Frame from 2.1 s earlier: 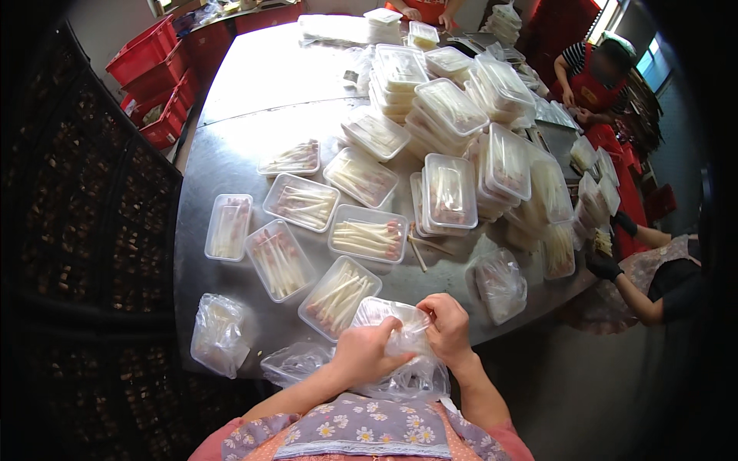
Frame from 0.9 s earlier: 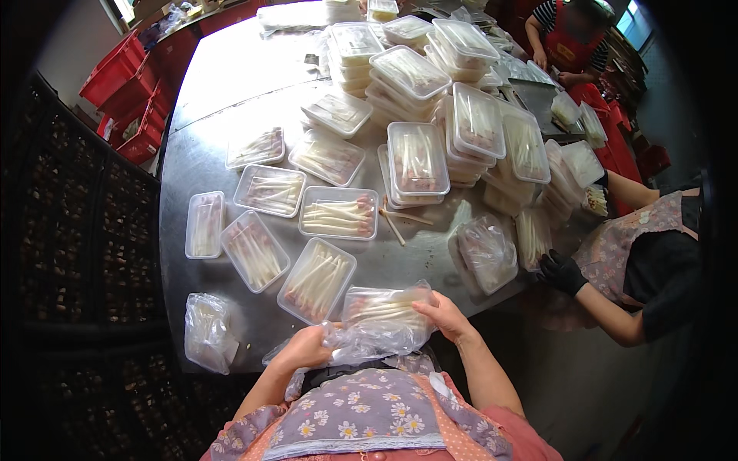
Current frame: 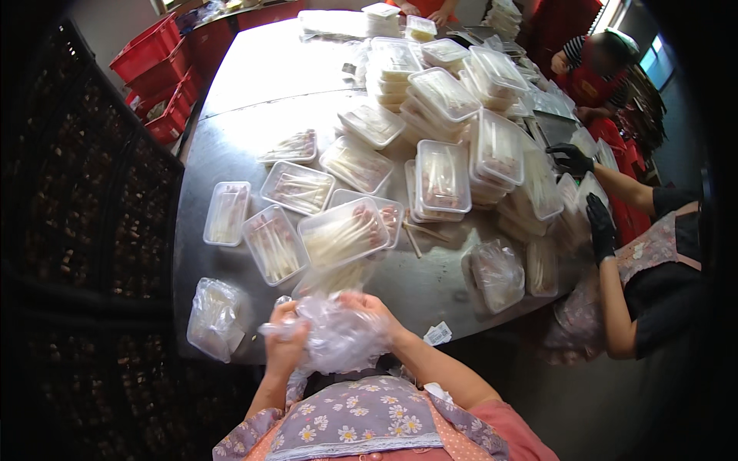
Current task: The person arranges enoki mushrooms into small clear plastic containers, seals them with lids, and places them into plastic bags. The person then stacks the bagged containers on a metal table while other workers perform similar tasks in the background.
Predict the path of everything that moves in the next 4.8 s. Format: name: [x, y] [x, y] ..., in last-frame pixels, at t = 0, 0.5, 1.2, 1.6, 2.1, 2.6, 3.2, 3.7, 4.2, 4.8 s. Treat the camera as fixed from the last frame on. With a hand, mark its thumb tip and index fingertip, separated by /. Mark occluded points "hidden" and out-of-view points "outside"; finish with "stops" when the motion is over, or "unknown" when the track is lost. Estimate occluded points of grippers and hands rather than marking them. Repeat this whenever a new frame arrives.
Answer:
clear plastic container of mushrooms: [219, 318] [219, 318] [271, 323] [279, 327] [338, 317] [313, 330] [323, 303] [311, 281] stops
crumpled clear plastic bag: [331, 333] [221, 380] [230, 374] [235, 373] [253, 374] [278, 368] [269, 356] [226, 354] [389, 399] [422, 450]
clear plastic bag with label: [221, 318] [221, 318] [284, 343] [286, 340] [314, 335] [301, 355] [277, 334] [246, 326] [382, 385] [416, 427]
clear plastic lid: hidden hidden hidden hidden hidden [311, 328] [322, 302] [311, 279] stops
left hand: [307, 323]/[301, 319] [212, 352]/[195, 337] [267, 344]/[267, 339] [277, 361]/[279, 360] [233, 358]/[238, 370] [277, 345]/[280, 329] [244, 325]/[243, 330] [218, 336]/[201, 344] [390, 389]/[408, 375] [424, 441]/[423, 440]
right hand: [348, 293]/[340, 307] [354, 312]/[352, 310] [284, 335]/[272, 322] [290, 284]/[289, 282] [364, 272]/[365, 271] [346, 330]/[351, 319] [357, 289]/[352, 283] [342, 296]/[371, 258] [419, 393]/[424, 370] [401, 457]/outside

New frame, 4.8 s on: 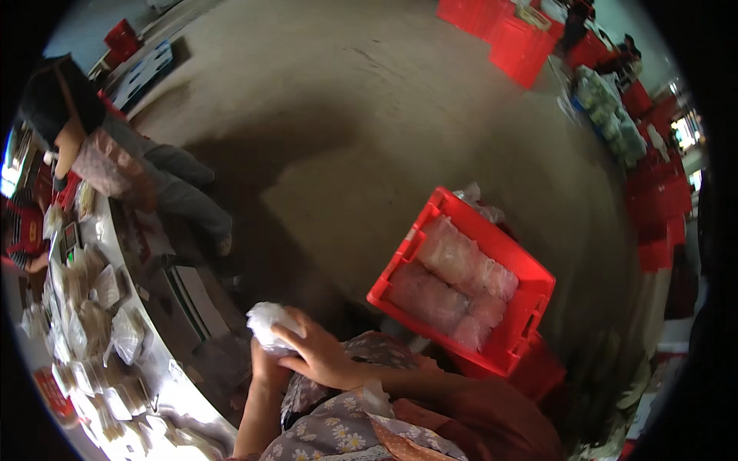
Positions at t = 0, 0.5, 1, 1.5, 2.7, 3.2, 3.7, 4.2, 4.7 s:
clear plastic container of mushrooms: outside outside outside outside outside [211, 455] [195, 434] [181, 397] outside
crumpled clear plastic bag: [273, 326] [480, 239] [501, 239] hidden hidden hidden hidden hidden hidden
clear plastic bag with label: [273, 326] [480, 239] [501, 239] hidden hidden hidden hidden hidden hidden
clear plastic lid: outside outside outside outside outside [211, 454] [195, 434] [181, 397] outside
left hand: [267, 326]/[276, 316] [363, 318]/[360, 306] [346, 333]/[341, 333] [344, 317]/[342, 317] outside outside [225, 445]/[223, 446] outside outside
right hand: [284, 357]/[274, 325] [486, 252]/[494, 234] [503, 239]/[511, 238] [515, 213]/[516, 214] [198, 425]/[195, 422] [202, 425]/[201, 420] [194, 397]/[190, 392] [182, 372]/[182, 367] [232, 434]/[228, 428]

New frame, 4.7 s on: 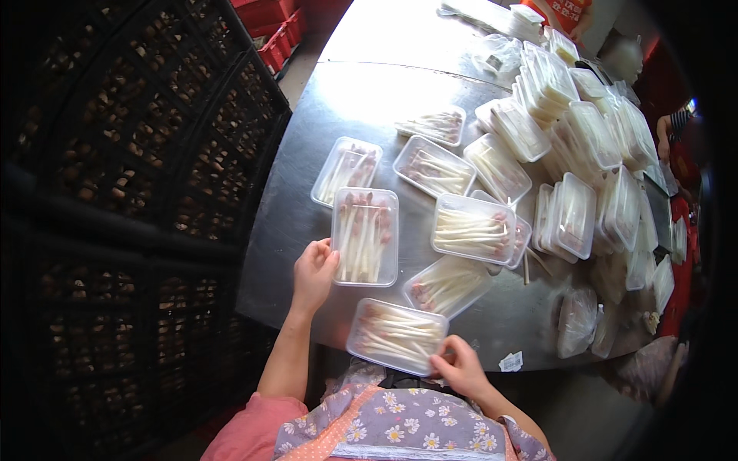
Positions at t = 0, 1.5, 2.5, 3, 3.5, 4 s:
clear plastic container of mushrooms: [397, 335] [514, 361] [508, 360] [501, 364] [508, 361] [507, 354]
clear lidded container of mushrooms: [366, 236] [350, 289] stops
clear plastic lid: [397, 335] [517, 362] [513, 361] [507, 366] [515, 364] [537, 375]
left hand: [336, 253]/[331, 260] [521, 316]/[530, 327] [521, 316]/[528, 317] [519, 322]/[527, 326] [517, 316]/[529, 328] [508, 308]/[526, 328]
right hand: [430, 358]/[437, 355] [537, 336]/[550, 316] [531, 326]/[532, 316] [532, 332]/[533, 319] [535, 340]/[543, 324] [542, 363]/[559, 342]

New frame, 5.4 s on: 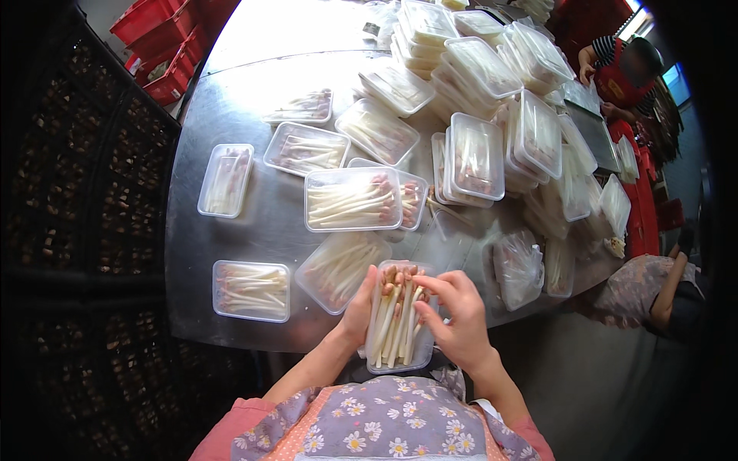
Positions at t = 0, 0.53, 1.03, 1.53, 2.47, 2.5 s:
clear plastic container of mushrooms: [399, 317] [404, 315] [401, 317] [402, 316] [435, 289] [435, 288]
single white mushroom stalk: [412, 311] [407, 320] [429, 317] [449, 325] [448, 316] [446, 315]
left hand: [370, 265]/[409, 270] [375, 264]/[414, 271] [372, 267]/[414, 277] [370, 267]/[417, 279] [426, 265]/[420, 241] [426, 273]/[421, 249]
right hand: [422, 305]/[421, 281] [429, 318]/[435, 295] [451, 312]/[458, 289] [477, 303]/[467, 307] [478, 293]/[463, 299] [474, 291]/[460, 297]

